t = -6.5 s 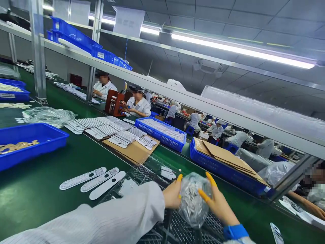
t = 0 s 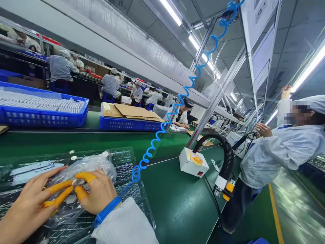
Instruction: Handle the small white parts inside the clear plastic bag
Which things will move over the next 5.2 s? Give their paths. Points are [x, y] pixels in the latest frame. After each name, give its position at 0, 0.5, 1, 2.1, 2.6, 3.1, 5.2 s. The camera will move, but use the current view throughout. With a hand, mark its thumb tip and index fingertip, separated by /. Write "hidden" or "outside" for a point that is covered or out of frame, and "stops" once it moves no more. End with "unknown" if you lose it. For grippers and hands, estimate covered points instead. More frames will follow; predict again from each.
clear plastic bag of small white parts: [84, 184] [82, 188] stops
small white round plastic part: [76, 182] [73, 189] [66, 193] [68, 192] [68, 192] [67, 192] [66, 195]
left hand: [57, 200]/[68, 184] [55, 201]/[69, 186] [50, 202]/[67, 190] stops
right hand: [74, 192]/[73, 179] [70, 195]/[70, 184] [73, 195]/[65, 188] [79, 196]/[75, 189] [80, 197]/[76, 189] [77, 199]/[77, 191] [80, 197]/[75, 193]

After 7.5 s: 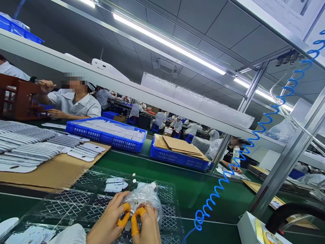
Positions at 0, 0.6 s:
left hand: [127, 216]/[132, 214] [120, 221]/[132, 213]

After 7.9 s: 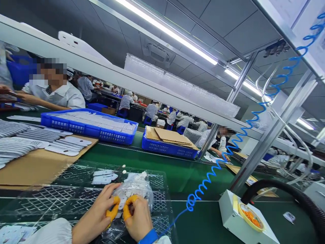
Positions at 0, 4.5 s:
left hand: [113, 207]/[119, 207] [113, 206]/[123, 199]

